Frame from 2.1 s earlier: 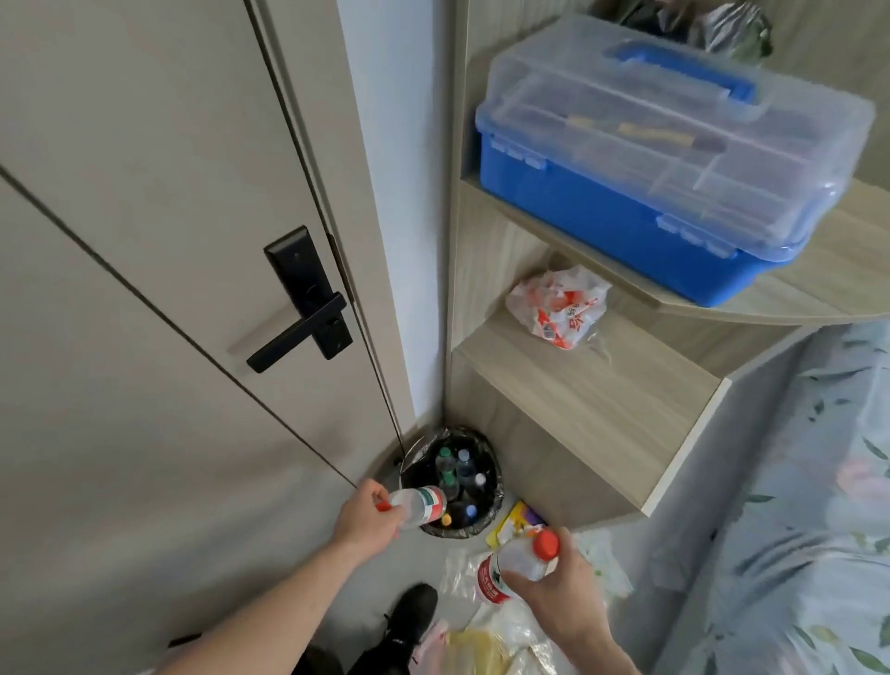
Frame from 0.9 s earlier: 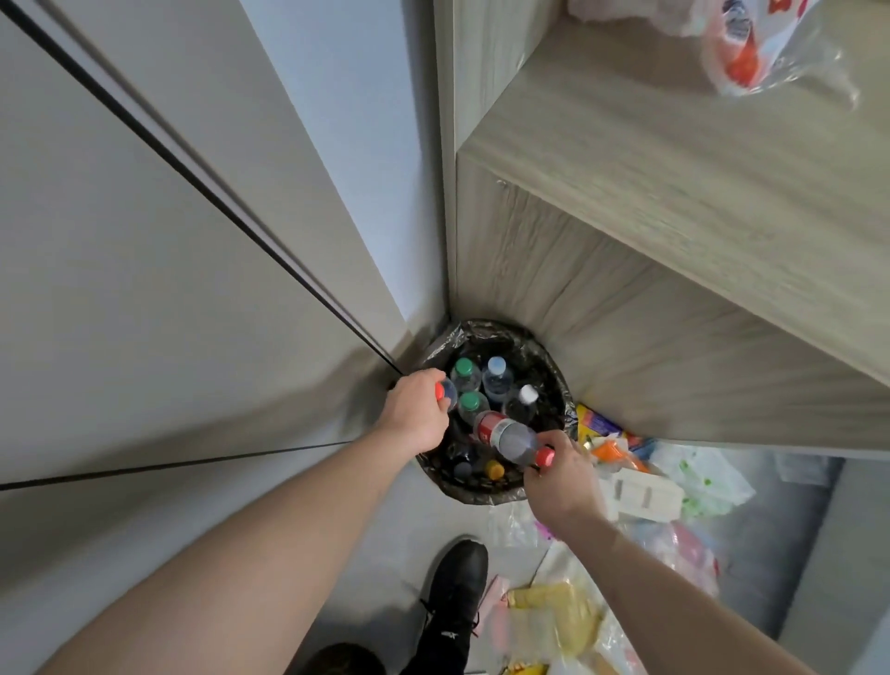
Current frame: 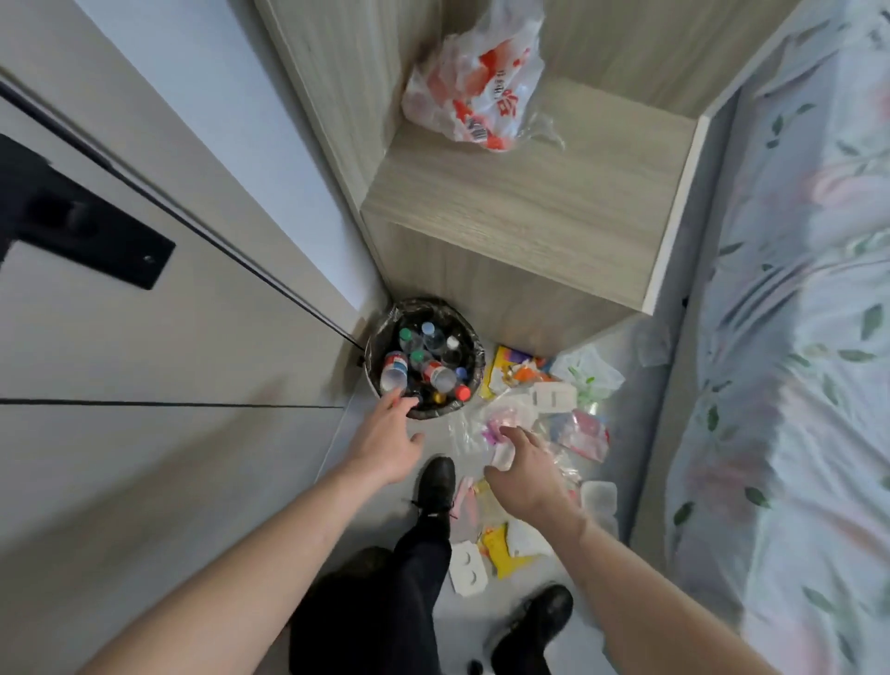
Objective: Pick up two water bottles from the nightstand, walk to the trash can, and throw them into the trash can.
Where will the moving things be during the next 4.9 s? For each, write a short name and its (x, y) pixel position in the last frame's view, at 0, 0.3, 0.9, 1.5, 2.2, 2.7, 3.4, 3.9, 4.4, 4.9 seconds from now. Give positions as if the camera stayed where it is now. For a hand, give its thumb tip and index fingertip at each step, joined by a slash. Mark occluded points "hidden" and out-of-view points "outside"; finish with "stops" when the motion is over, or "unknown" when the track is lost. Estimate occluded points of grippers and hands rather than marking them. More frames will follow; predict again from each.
left hand: (421, 434)/(413, 399) (505, 600)/(500, 516) outside outside unknown
right hand: (492, 467)/(503, 426) outside/(650, 603) outside outside unknown

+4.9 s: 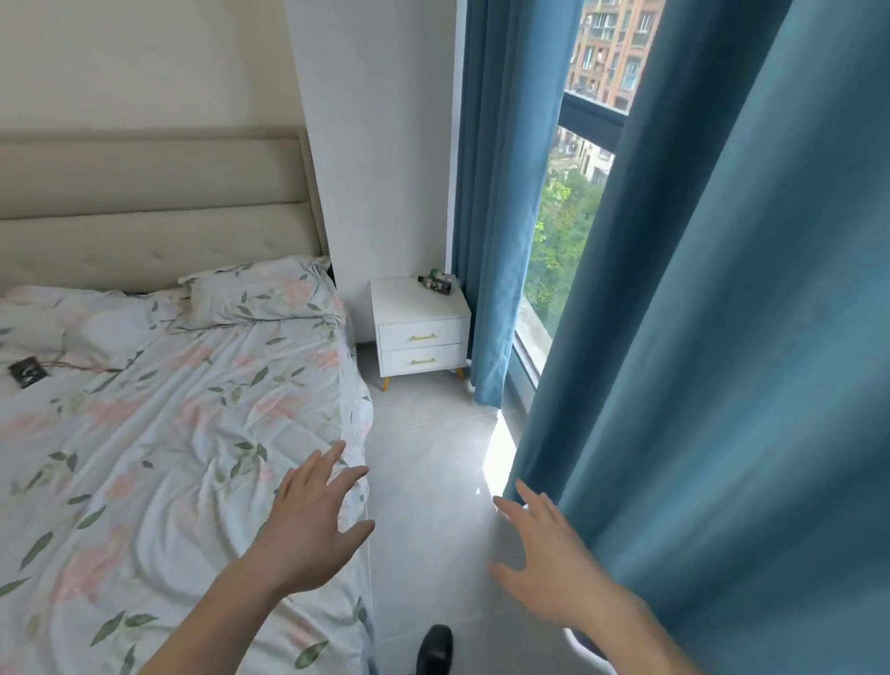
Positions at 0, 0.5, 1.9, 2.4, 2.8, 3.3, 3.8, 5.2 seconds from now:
dark bottle with black cap: (435, 284) (435, 284) (435, 284) (435, 284) (435, 284) (418, 285) (386, 259) (478, 435)
clear bottle with green cap and label: (442, 277) (442, 277) (442, 277) (442, 277) (442, 277) (443, 278) (406, 248) (411, 423)
left hand: (372, 510)/(368, 458) (361, 356)/(354, 329) (402, 243)/(399, 241) (420, 263)/(419, 262) (426, 283)/(429, 284) (412, 285)/(416, 290) (388, 254)/(388, 258) (468, 436)/(471, 437)
right hand: (490, 557)/(496, 488) (440, 361)/(443, 331) (447, 232)/(451, 231) (451, 260)/(451, 262) (453, 282)/(455, 277) (456, 283)/(457, 285) (417, 240)/(414, 243) (405, 411)/(397, 419)

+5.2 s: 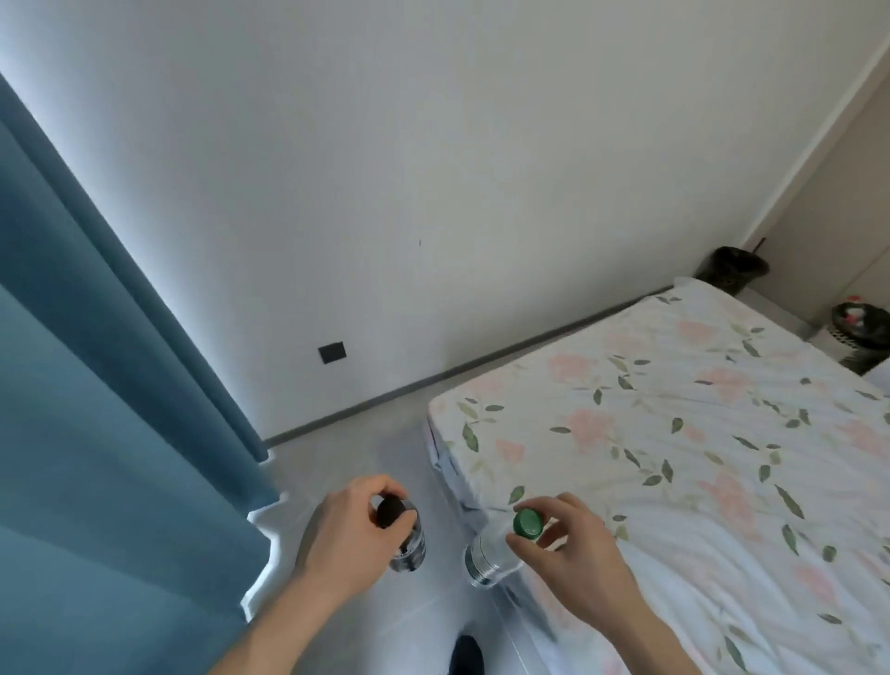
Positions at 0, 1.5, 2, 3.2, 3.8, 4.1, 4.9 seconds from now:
dark bottle with black cap: (400, 533) (400, 194) (454, 166) (642, 148) (723, 154) (745, 146) (824, 153)
clear bottle with green cap and label: (498, 550) (439, 231) (480, 212) (656, 178) (735, 181) (763, 174) (825, 174)
left hand: (413, 510)/(409, 505) (409, 195)/(410, 191) (464, 166)/(466, 163) (656, 142)/(659, 142) (737, 149)/(741, 149) (757, 143)/(759, 142) (834, 152)/(835, 154)
right hand: (510, 542)/(513, 523) (440, 220)/(444, 213) (481, 198)/(488, 190) (663, 163)/(670, 159) (743, 170)/(751, 164) (772, 162)/(781, 158) (836, 169)/(846, 166)

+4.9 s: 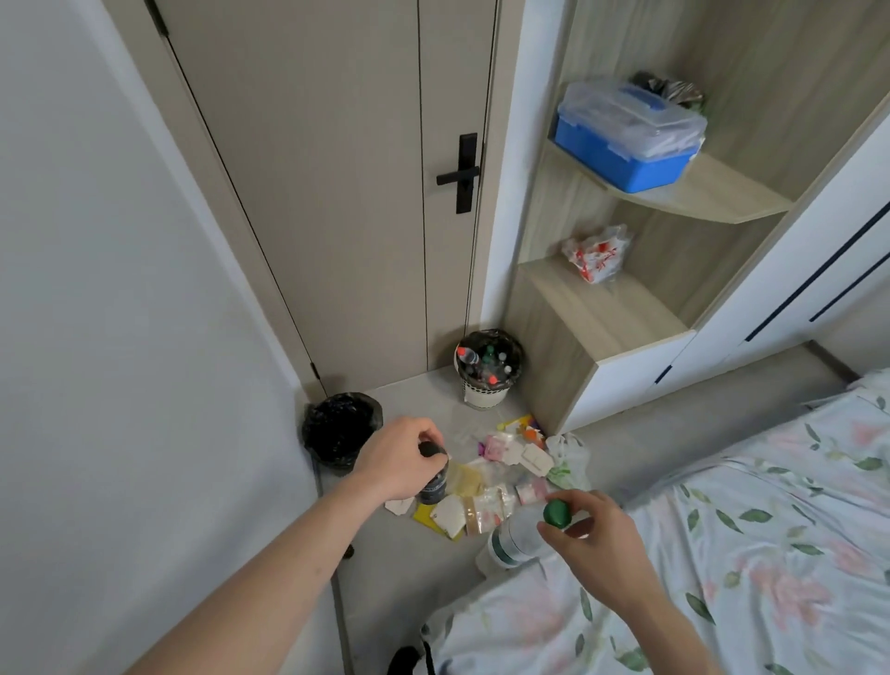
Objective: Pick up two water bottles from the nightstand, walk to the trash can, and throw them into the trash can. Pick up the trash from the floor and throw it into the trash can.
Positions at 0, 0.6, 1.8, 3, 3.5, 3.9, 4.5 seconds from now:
dark bottle with black cap: (432, 473) (419, 395) (470, 329) (481, 364) stops
clear bottle with green cap and label: (523, 537) (505, 422) (534, 328) (502, 368) stops
left hand: (443, 453)/(441, 448) (424, 358)/(422, 356) (477, 303)/(476, 296) (491, 354)/(488, 348) (486, 366)/(486, 356) (460, 401)/(459, 394) (453, 433)/(451, 427)
right hand: (540, 530)/(545, 510) (506, 394)/(509, 383) (546, 300)/(545, 292) (515, 372)/(511, 362) (525, 384)/(522, 374) (519, 384)/(514, 372) (514, 382)/(505, 373)

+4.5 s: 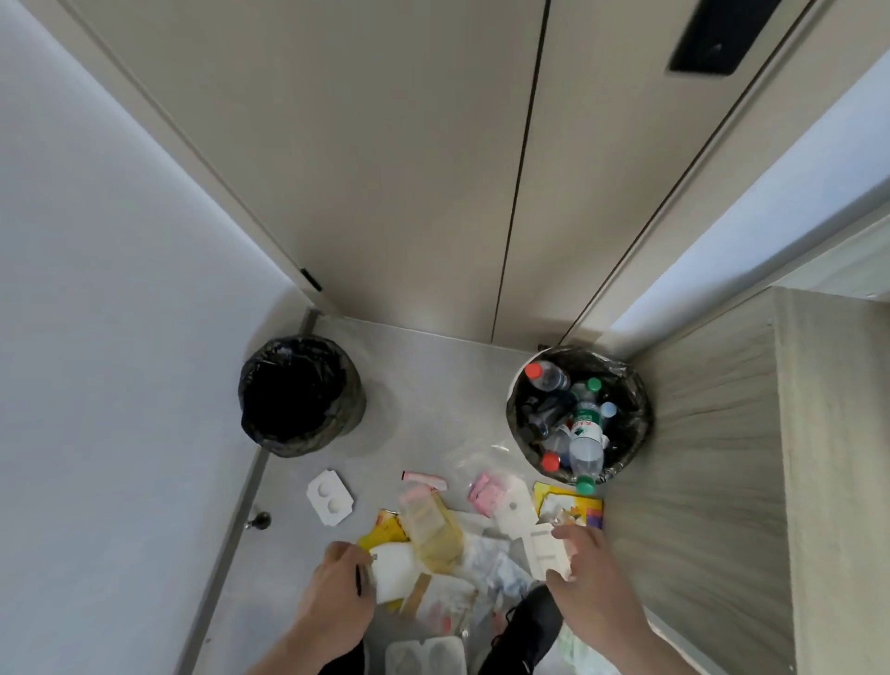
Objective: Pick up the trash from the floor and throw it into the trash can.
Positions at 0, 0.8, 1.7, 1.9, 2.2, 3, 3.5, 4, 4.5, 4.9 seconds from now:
white cardboard insert with two holes: (330, 497) (330, 497) (396, 510) (390, 520) (347, 489) (278, 439) hidden hidden hidden hidden
yellow and clear plastic pouch: (431, 529) (431, 529) (446, 545) (458, 539) (448, 519) (360, 408) (309, 389) stops
left hand: (367, 586)/(375, 566) (336, 535)/(327, 509) (386, 510)/(384, 486) (378, 518)/(384, 489) (330, 494)/(331, 470) (251, 446)/(257, 452) (263, 487)/(268, 479) (354, 504)/(359, 485) (411, 576)/(413, 544) (407, 610)/(401, 549)
right hand: (551, 577)/(548, 538) (430, 563)/(441, 536) (446, 528)/(448, 521) (453, 525)/(459, 513) (445, 524)/(446, 530) (333, 427)/(332, 421) (314, 438)/(326, 421) (475, 557)/(484, 529) (483, 610)/(502, 577) (452, 632)/(470, 591)

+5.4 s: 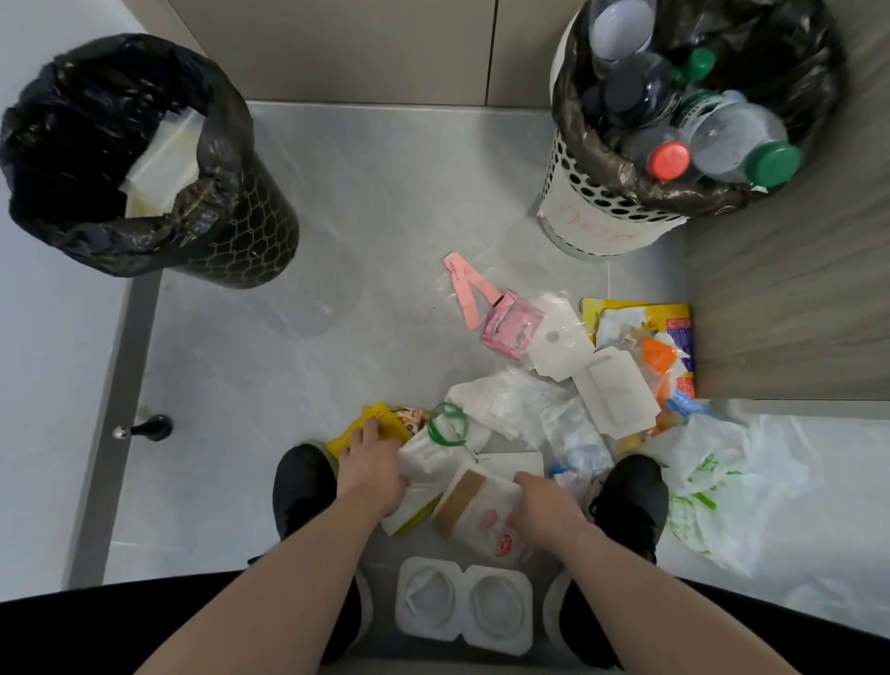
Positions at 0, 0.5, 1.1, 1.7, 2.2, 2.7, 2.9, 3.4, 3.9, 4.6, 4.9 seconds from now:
white and yellow packaging bags: (419, 483) (407, 462) (339, 452) (313, 507) (335, 464) (322, 542) (316, 530) (313, 527) (349, 437) (107, 202) outside
white paper bag with brown strip and red logo: (483, 514) (504, 463) (600, 437) (594, 507) (614, 488) (612, 502) (579, 548) (593, 498) (546, 393) outside outside
green plastic loop: (448, 425) (432, 394) (407, 330) (455, 366) (410, 276) (459, 377) (440, 366) (447, 363) (442, 393) stops
left hand: (408, 477)/(397, 454) (383, 451)/(380, 436) (310, 441)/(326, 385) (214, 582)/(343, 496) (216, 480)/(293, 401) (276, 566)/(353, 531) (270, 552)/(356, 488) (279, 546)/(364, 485) (280, 456)/(361, 360) outside outside
right hand: (512, 514)/(514, 503) (524, 470)/(526, 452) (652, 442)/(641, 426) (676, 533)/(654, 471) (693, 522)/(653, 468) (689, 522)/(644, 487) (668, 558)/(630, 493) (652, 506)/(615, 461) (622, 439)/(572, 383) outside outside

